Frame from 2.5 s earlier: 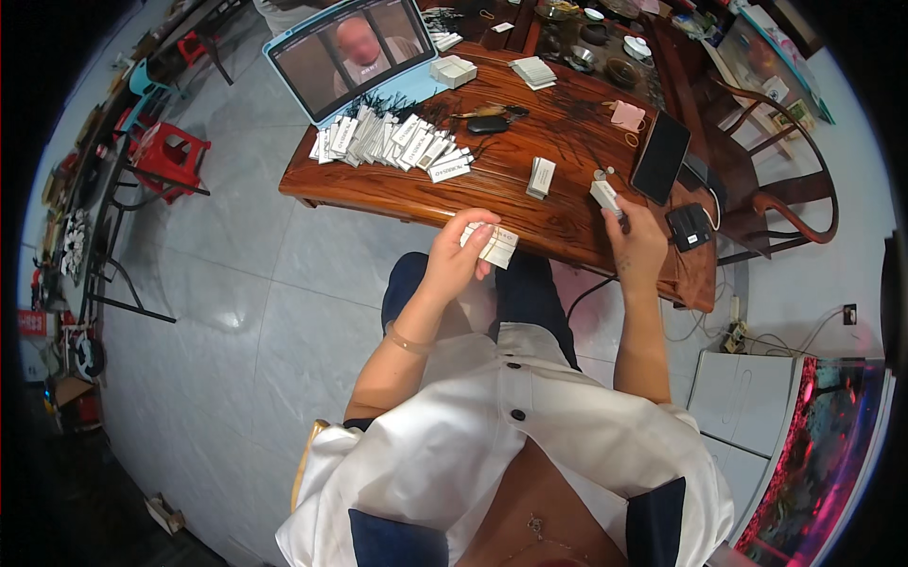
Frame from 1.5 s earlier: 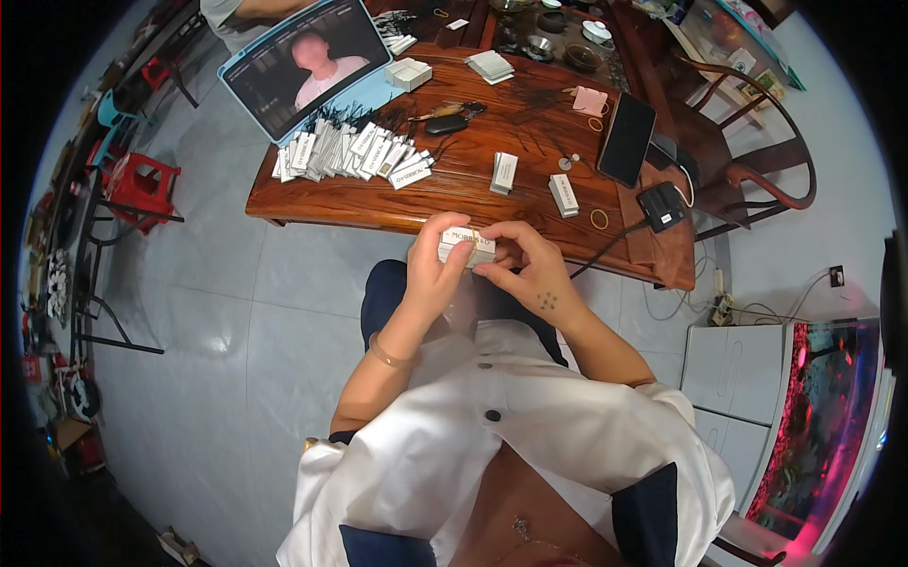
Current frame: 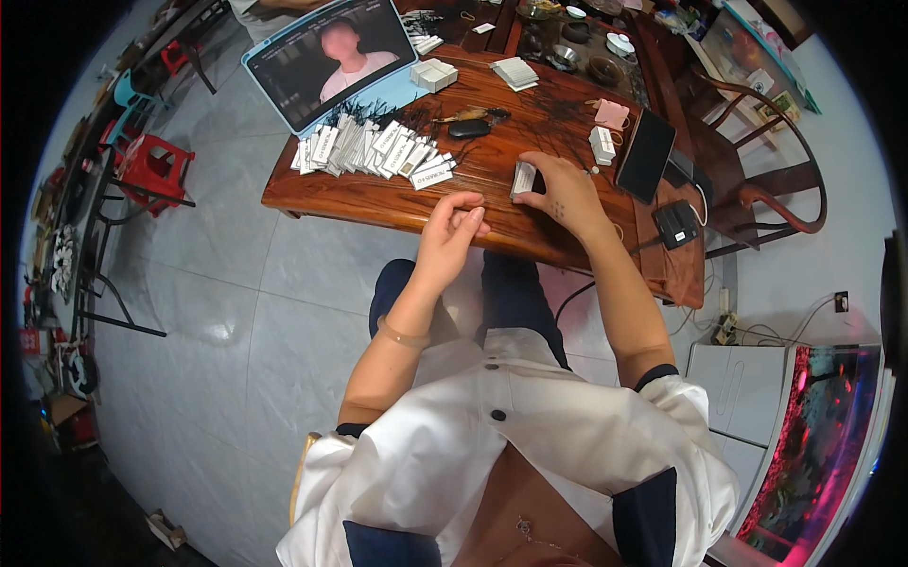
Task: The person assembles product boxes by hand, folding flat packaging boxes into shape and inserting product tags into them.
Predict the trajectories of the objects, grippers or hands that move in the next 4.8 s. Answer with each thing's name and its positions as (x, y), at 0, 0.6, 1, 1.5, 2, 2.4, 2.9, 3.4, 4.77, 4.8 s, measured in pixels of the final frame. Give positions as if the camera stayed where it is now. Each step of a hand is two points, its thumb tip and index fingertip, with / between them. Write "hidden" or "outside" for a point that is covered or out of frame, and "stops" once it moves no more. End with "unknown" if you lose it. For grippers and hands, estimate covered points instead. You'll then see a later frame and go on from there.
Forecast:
small bunch of white tags: (524, 179) (491, 257) (493, 262) (475, 249) (495, 242) (498, 258) (507, 264) (495, 255) stops
left hand: (477, 211)/(478, 197) (491, 233)/(505, 235) (499, 246)/(511, 248) (485, 235)/(495, 236) (514, 244)/(514, 232) (516, 264)/(504, 251) (524, 266)/(523, 250) (506, 251)/(513, 241) (507, 249)/(523, 255) (504, 249)/(520, 254)
right hand: (521, 199)/(527, 158) (504, 277)/(498, 228) (591, 223)/(582, 179) (589, 225)/(584, 176) (547, 263)/(546, 210) (526, 261)/(524, 254) (523, 262)/(526, 251) (509, 285)/(510, 235) stops

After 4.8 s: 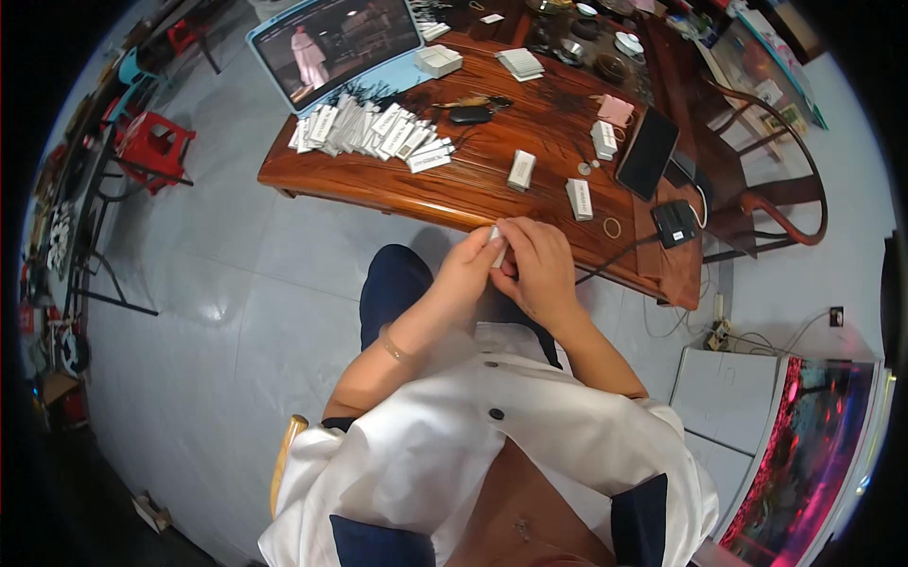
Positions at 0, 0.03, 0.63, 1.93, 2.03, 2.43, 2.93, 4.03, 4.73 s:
small bunch of white tags: (497, 245) (497, 246) (480, 230) (466, 228) (457, 223) (454, 223) (461, 228) (478, 224) (478, 221)
black tag string: hidden hidden hidden (520, 233) (515, 232) (511, 235) (494, 233) (486, 229) (484, 225)
left hand: (504, 237)/(520, 245) (501, 238)/(517, 244) (483, 226)/(494, 232) (493, 238)/(481, 222) (487, 233)/(474, 218) (483, 228)/(468, 216) (485, 231)/(475, 221) (471, 235)/(474, 214) (471, 234)/(472, 210)
right hand: (500, 270)/(505, 223) (500, 271)/(506, 223) (576, 153)/(581, 152) (551, 236)/(549, 225) (549, 241)/(548, 229) (544, 244)/(539, 212) (501, 246)/(504, 233) (485, 233)/(491, 226) (483, 229)/(490, 221)

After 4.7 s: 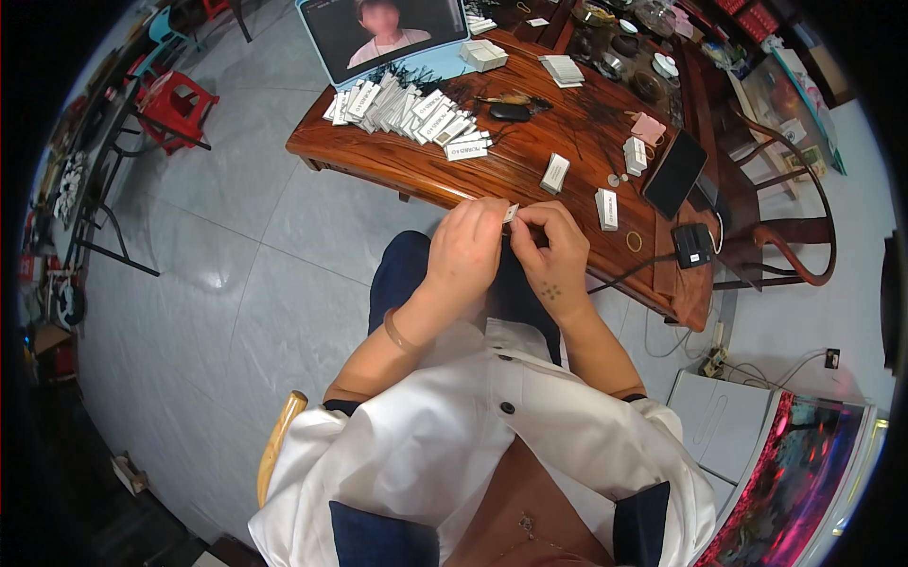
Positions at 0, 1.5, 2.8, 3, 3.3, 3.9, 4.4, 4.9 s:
small bunch of white tags: (509, 214) (514, 240) (504, 228) (507, 234) (501, 235) (489, 239) stops
black tag string: (515, 218) (518, 222) (519, 221) (520, 221) (516, 229) (517, 231) (508, 240) (518, 235)
left hand: (500, 227)/(505, 203) (512, 242)/(518, 245) (506, 235)/(512, 214) (508, 238)/(515, 214) (502, 236)/(511, 214) (505, 238)/(509, 226) (503, 237)/(508, 233) (506, 242)/(509, 235)

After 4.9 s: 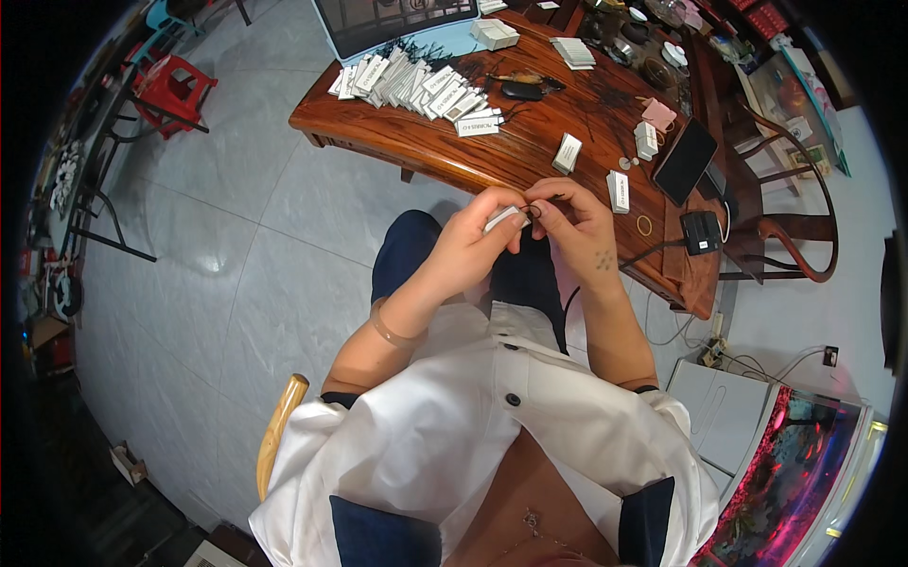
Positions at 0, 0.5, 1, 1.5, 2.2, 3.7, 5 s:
small bunch of white tags: (504, 218) (502, 219) (504, 219) (514, 223) hidden (510, 242) hidden
black tag string: (532, 213) (530, 209) (544, 191) (557, 202) (551, 213) (516, 227) (532, 220)
left hand: (520, 219)/(523, 213) (522, 220)/(521, 212) (520, 222)/(517, 219) (524, 230)/(519, 231) (524, 233)/(529, 210) (512, 216)/(515, 212) (521, 223)/(527, 221)
right hand: (538, 203)/(533, 190) (542, 207)/(538, 199) (545, 197)/(528, 198) (562, 201)/(556, 209) (531, 228)/(532, 219) (526, 243)/(529, 229) (536, 231)/(543, 222)

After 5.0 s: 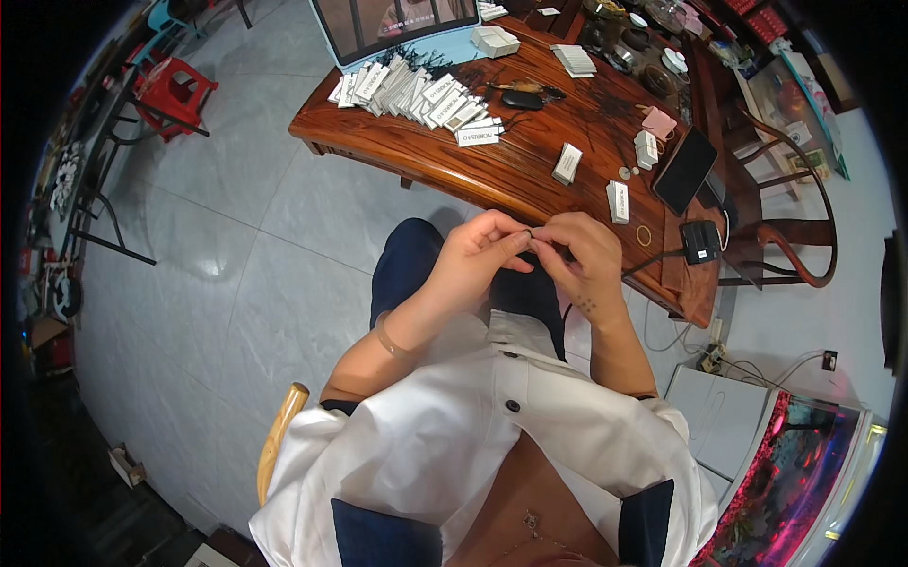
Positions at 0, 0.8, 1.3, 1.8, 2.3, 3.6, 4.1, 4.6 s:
small bunch of white tags: hidden (497, 234) (499, 243) (514, 249) (497, 250) (498, 247) (505, 248) (500, 162)
black tag string: (532, 232) (544, 226) (549, 229) (533, 210) (552, 227) (546, 226) (539, 230) (521, 161)
left hand: (520, 235)/(527, 232) (526, 234)/(530, 229) (528, 239)/(533, 234) (514, 228)/(527, 230) (524, 251)/(521, 254) (527, 246)/(531, 240) (525, 251)/(528, 245) (500, 162)/(500, 151)
right hand: (536, 243)/(543, 234) (556, 214)/(561, 208) (577, 202)/(572, 198) (529, 226)/(524, 214) (547, 231)/(545, 235) (562, 220)/(546, 216) (559, 205)/(549, 203) (575, 185)/(575, 172)

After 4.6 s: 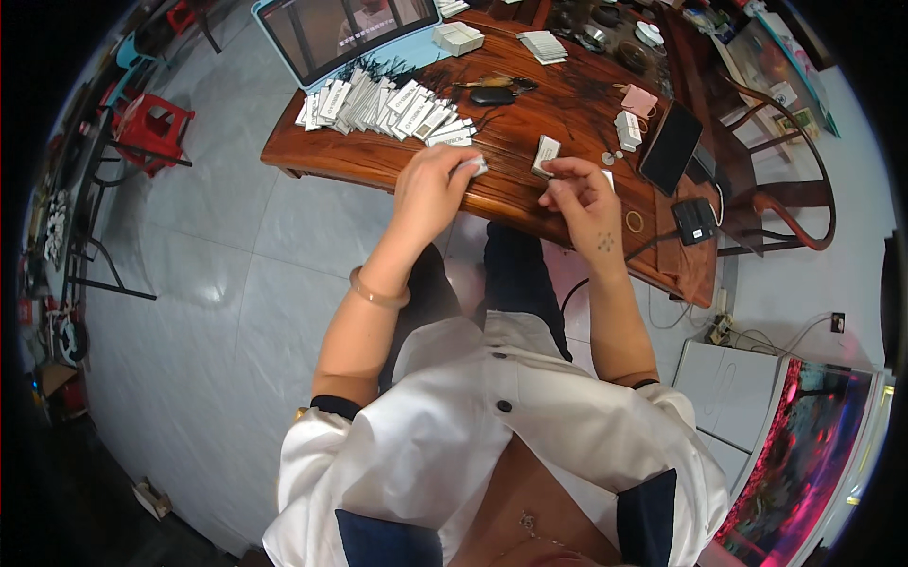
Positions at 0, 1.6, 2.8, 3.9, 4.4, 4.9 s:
small bunch of white tags: (474, 166) (464, 146) stops
small bunch of white tags: hidden (508, 218) (486, 226) (488, 228) (496, 233) (491, 226)
left hand: (475, 166)/(473, 154) (495, 202)/(519, 199) (489, 212)/(492, 210) (516, 234)/(507, 212) (522, 248)/(512, 221) (506, 220)/(511, 208)
right hand: (555, 180)/(554, 166) (508, 254)/(519, 186) (615, 205)/(618, 168) (527, 268)/(530, 212) (528, 243)/(530, 234) (504, 263)/(512, 200)

